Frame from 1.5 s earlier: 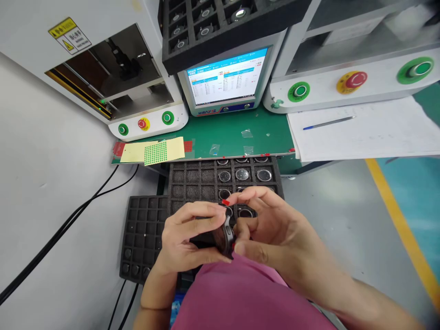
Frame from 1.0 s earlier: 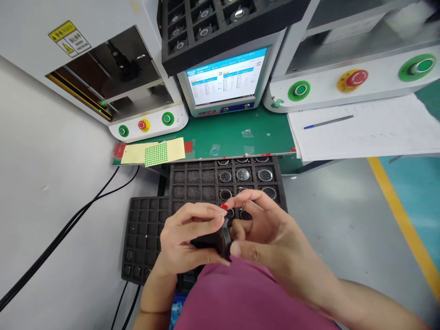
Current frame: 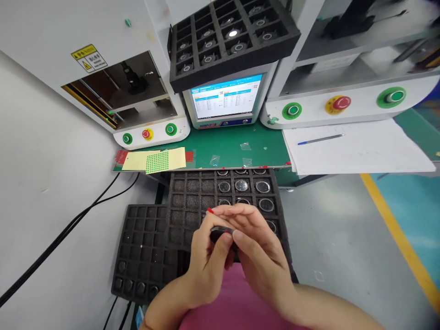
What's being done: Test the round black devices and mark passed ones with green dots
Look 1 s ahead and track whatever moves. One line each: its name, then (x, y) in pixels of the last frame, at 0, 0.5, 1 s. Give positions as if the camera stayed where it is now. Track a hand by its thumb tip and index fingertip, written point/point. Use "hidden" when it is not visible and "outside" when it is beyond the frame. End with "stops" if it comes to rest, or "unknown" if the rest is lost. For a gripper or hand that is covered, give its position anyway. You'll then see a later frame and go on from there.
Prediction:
round black watch device: (223, 235) (230, 236) (240, 242)
small red sticker: (210, 211) (217, 217) (225, 225)
left hand: (229, 231)/(234, 242) (240, 242)/(250, 226) (250, 251)/(258, 232)
right hand: (234, 225)/(229, 213) (242, 228)/(240, 226) (248, 228)/(246, 235)

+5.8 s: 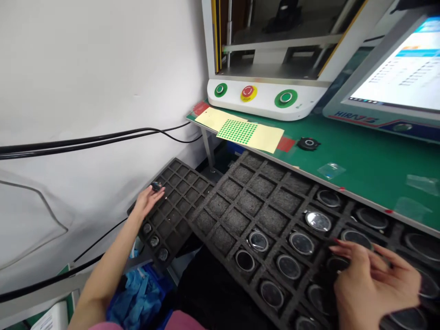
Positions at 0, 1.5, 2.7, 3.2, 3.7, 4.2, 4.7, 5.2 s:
round black watch device: (156, 186) (303, 235) (349, 297) (376, 329) outside (363, 325) (363, 326) (359, 324)
left hand: (156, 185)/(162, 184) (300, 229)/(310, 228) outside/(363, 275) outside/(423, 313) outside/(420, 318) outside/(407, 320) outside/(399, 319) outside/(396, 321)
right hand: (348, 239)/(370, 251) outside (405, 321)/(416, 327) outside outside outside outside outside

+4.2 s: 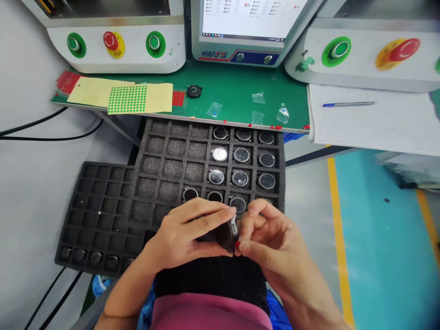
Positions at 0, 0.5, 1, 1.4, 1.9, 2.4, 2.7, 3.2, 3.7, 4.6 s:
round black watch device: (229, 233) (229, 233) (229, 233) (227, 231) (225, 241) (214, 240) (219, 240) (227, 240) (233, 247) (221, 261)
small red sticker: (238, 245) (237, 243) (234, 241) (231, 240) (228, 239) (228, 237) (228, 236) (235, 241) (242, 246) hidden
left hand: (231, 255)/(240, 214) (233, 257)/(239, 214) (229, 255)/(239, 217) (226, 251)/(237, 215) (227, 278)/(237, 208) (221, 236)/(226, 246) (227, 245)/(234, 248) (234, 248)/(245, 234) (242, 255)/(251, 253) (213, 225)/(234, 257)
right hand: (236, 241)/(249, 218) (236, 241)/(249, 218) (232, 239)/(246, 219) (231, 239)/(244, 220) (250, 234)/(231, 209) (241, 235)/(234, 220) (231, 230)/(222, 222) (234, 229)/(228, 234) (257, 231)/(245, 231) (222, 288)/(253, 254)

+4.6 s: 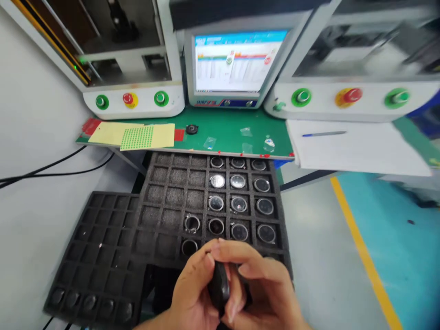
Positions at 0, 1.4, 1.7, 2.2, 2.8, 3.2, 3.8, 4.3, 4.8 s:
round black watch device: (192, 129) (192, 129) (192, 129) (192, 129) (189, 124) (190, 123) (190, 123) (189, 123) (194, 112)
round black watch device: (219, 286) (198, 175) (197, 169) (206, 161) (205, 162) stops
left hand: (210, 251)/(230, 282) (202, 166)/(199, 168) (202, 161)/(204, 162) (192, 126)/(191, 118) (191, 128)/(190, 125) (194, 129)/(189, 126) (194, 127)/(189, 122) (196, 128)/(191, 118) (210, 111)/(205, 109)
right hand: (222, 318)/(243, 275) (196, 179)/(209, 169) (200, 173)/(209, 164) (210, 162)/(222, 155) (210, 161)/(220, 155) (210, 162)/(219, 154) (209, 162)/(218, 154) (208, 163)/(217, 154) (206, 163)/(215, 154)

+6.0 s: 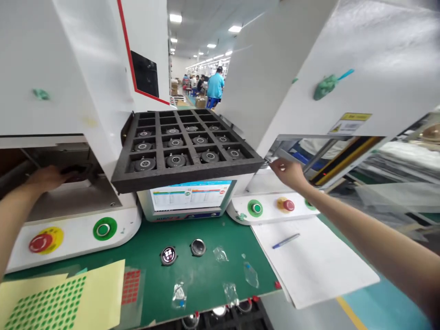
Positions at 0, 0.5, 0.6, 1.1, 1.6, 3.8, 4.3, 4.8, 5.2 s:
round black watch device: (168, 255) (168, 255) (168, 255) (168, 255) (168, 255) hidden hidden hidden (62, 174)
round black watch device: (198, 247) (198, 247) (198, 247) (198, 247) (198, 247) (266, 157) (264, 160) stops
round black watch device: hidden hidden hidden (55, 161) (139, 272) (138, 271) (138, 271) (138, 271) (135, 275)
round black watch device: hidden hidden hidden (286, 174) (258, 244) (259, 240) stops
right hand: (268, 165)/(270, 170) (263, 159)/(263, 160) (263, 159)/(263, 159) (282, 176)/(286, 172) (251, 253)/(244, 240) (261, 154)/(261, 151) (259, 157)/(257, 155) (256, 169)/(255, 166) (181, 230)/(185, 225)

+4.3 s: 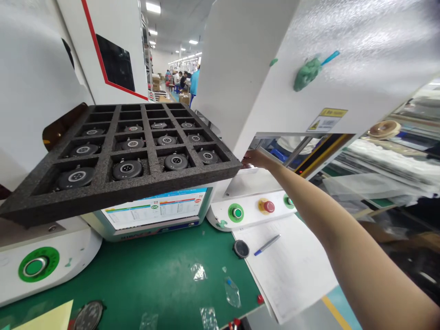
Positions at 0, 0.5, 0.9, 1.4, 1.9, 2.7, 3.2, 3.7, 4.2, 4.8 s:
round black watch device: (89, 316) (89, 316) (86, 322) outside hidden hidden hidden hidden hidden hidden
right hand: (239, 157)/(238, 155) (235, 172)/(235, 168) (151, 251)/(157, 242) outside unknown

